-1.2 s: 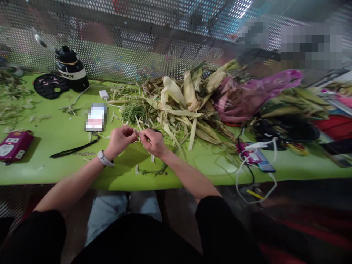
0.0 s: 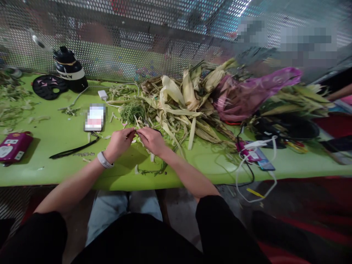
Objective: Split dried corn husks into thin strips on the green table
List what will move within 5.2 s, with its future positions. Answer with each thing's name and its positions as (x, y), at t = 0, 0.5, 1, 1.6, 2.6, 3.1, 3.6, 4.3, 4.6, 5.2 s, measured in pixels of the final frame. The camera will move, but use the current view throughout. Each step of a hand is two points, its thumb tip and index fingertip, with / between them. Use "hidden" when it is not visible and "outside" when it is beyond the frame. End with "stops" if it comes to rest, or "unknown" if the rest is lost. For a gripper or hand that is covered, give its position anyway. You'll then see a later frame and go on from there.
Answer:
small pale corn husk piece: (136, 131) (139, 131) (138, 133) (137, 133) (137, 131) (137, 129) (134, 123) (130, 119) (131, 120) (135, 124)
black-handled scissors: hidden hidden hidden hidden hidden hidden (151, 133) (163, 142) (150, 149) (144, 148)
left hand: (135, 133)/(138, 132) (136, 135)/(141, 132) (140, 134)/(140, 134) (139, 135)/(139, 138) (139, 136)/(139, 134) (139, 134)/(136, 134) (132, 127)/(129, 125) (128, 124)/(127, 123) (128, 125)/(127, 124) (132, 129)/(132, 128)
right hand: (138, 134)/(134, 133) (140, 133)/(137, 132) (138, 133)/(137, 134) (138, 133)/(136, 133) (140, 134)/(136, 133) (139, 134)/(136, 127) (153, 136)/(156, 134) (158, 142)/(163, 142) (144, 152)/(152, 146) (138, 149)/(147, 144)

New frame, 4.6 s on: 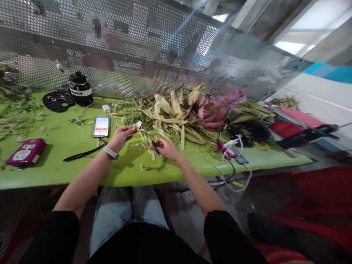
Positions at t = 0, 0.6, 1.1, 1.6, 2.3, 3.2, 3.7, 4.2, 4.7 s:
small pale corn husk piece: (138, 125) (142, 127) (142, 127) (132, 124) (129, 118) (142, 130) (144, 132) stops
black-handled scissors: (155, 147) (151, 146) (151, 146) (163, 143) stops
left hand: (137, 129)/(134, 129) (140, 131)/(138, 132) (140, 132)/(138, 132) (134, 125)/(132, 127) (130, 120)/(128, 120) (143, 134)/(141, 127) (145, 137)/(142, 129) (144, 135)/(142, 131) (140, 134)/(139, 134)
right hand: (149, 150)/(155, 146) (144, 148)/(150, 145) (145, 147)/(152, 147) (161, 143)/(166, 145) (149, 131)/(150, 131) (147, 130)/(147, 131) (143, 133)/(146, 136) (144, 132)/(145, 132) (144, 134)/(143, 134)

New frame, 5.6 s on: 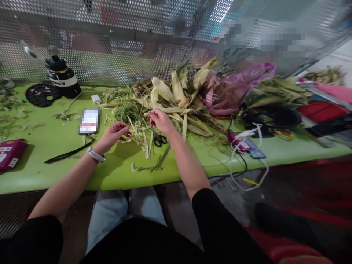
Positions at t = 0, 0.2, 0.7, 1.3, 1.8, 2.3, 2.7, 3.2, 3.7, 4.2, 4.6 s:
small pale corn husk piece: (148, 114) (148, 115) (148, 116) (135, 122) (131, 124) (128, 127) (129, 128) (131, 129) (132, 130) (133, 132) (134, 133)
left hand: (131, 129)/(129, 130) (135, 132)/(132, 126) (141, 125)/(139, 126) (136, 127)/(131, 123) (131, 130)/(125, 125) (131, 132)/(128, 124) (132, 135)/(130, 126) (134, 136)/(133, 129) (134, 134)/(134, 131) (135, 136)/(135, 134) (136, 137)/(135, 136)
right hand: (147, 111)/(149, 119) (146, 111)/(149, 119) (147, 110)/(149, 117) (139, 118)/(138, 123) (136, 122)/(135, 127) (133, 126)/(133, 130) (132, 128)/(133, 132) (133, 127)/(135, 132) (134, 129)/(135, 133) (137, 132)/(136, 137) (137, 132)/(138, 132)

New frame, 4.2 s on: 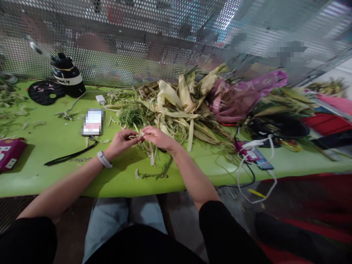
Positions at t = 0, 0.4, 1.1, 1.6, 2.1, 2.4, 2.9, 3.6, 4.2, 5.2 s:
small pale corn husk piece: (139, 136) (140, 137) (136, 140) (136, 143) (136, 135) (141, 128) (135, 126) (136, 129) (138, 129) (143, 133)
left hand: (142, 140)/(141, 138) (142, 142)/(141, 140) (140, 142)/(138, 139) (138, 147)/(138, 143) (127, 124)/(137, 127) (141, 136)/(145, 134) (136, 132)/(138, 134) (139, 132)/(137, 141) (138, 135)/(138, 141) (141, 137)/(141, 140)
right hand: (142, 136)/(142, 141) (144, 137)/(144, 136) (137, 139)/(142, 144) (139, 147)/(142, 150) (140, 139)/(142, 142) (140, 133)/(141, 136) (136, 135)/(135, 139) (138, 130)/(142, 138) (138, 131)/(142, 137) (138, 134)/(144, 137)

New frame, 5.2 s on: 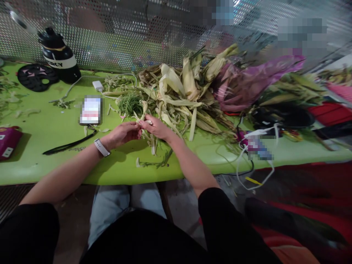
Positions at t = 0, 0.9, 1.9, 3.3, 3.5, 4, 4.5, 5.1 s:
small pale corn husk piece: (143, 121) (138, 118) (105, 90) (128, 108) (123, 105) (119, 99) (117, 98) (113, 96)
left hand: (141, 126)/(142, 129) (137, 126)/(137, 129) (108, 92)/(113, 100) (126, 114)/(127, 117) (123, 111)/(124, 113) (119, 105)/(118, 106) (115, 102)/(116, 104) (112, 101)/(112, 102)
right hand: (138, 122)/(144, 125) (139, 117)/(143, 124) (131, 118)/(134, 121) (130, 118)/(132, 121) (133, 110)/(131, 111) (142, 98)/(139, 98) (162, 119)/(164, 121) (169, 138)/(172, 138)

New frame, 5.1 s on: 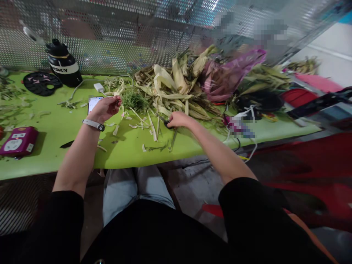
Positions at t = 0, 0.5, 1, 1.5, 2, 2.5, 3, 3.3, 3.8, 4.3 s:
small pale corn husk piece: (118, 93) (115, 89) (116, 95) (119, 96) (121, 93) (131, 103) (130, 101) (131, 104) (134, 107) (136, 106)
black-handled scissors: (167, 123) (172, 123) (150, 115) (138, 107) (154, 116) (159, 121) stops
left hand: (117, 97)/(118, 98) (114, 94)/(114, 95) (112, 99)/(115, 100) (114, 100)/(115, 100) (117, 99)/(119, 101) (129, 106)/(130, 108) (128, 106)/(128, 108) (129, 108)/(129, 110) (133, 112)/(132, 115) (134, 112)/(133, 116)
right hand: (168, 127)/(171, 126) (169, 125)/(170, 122) (148, 116)/(146, 120) (136, 105)/(136, 113) (153, 121)/(153, 116) (134, 112)/(131, 107) (136, 106)/(138, 110) (137, 108)/(138, 112) (139, 108)/(140, 112) (142, 104)/(143, 108)

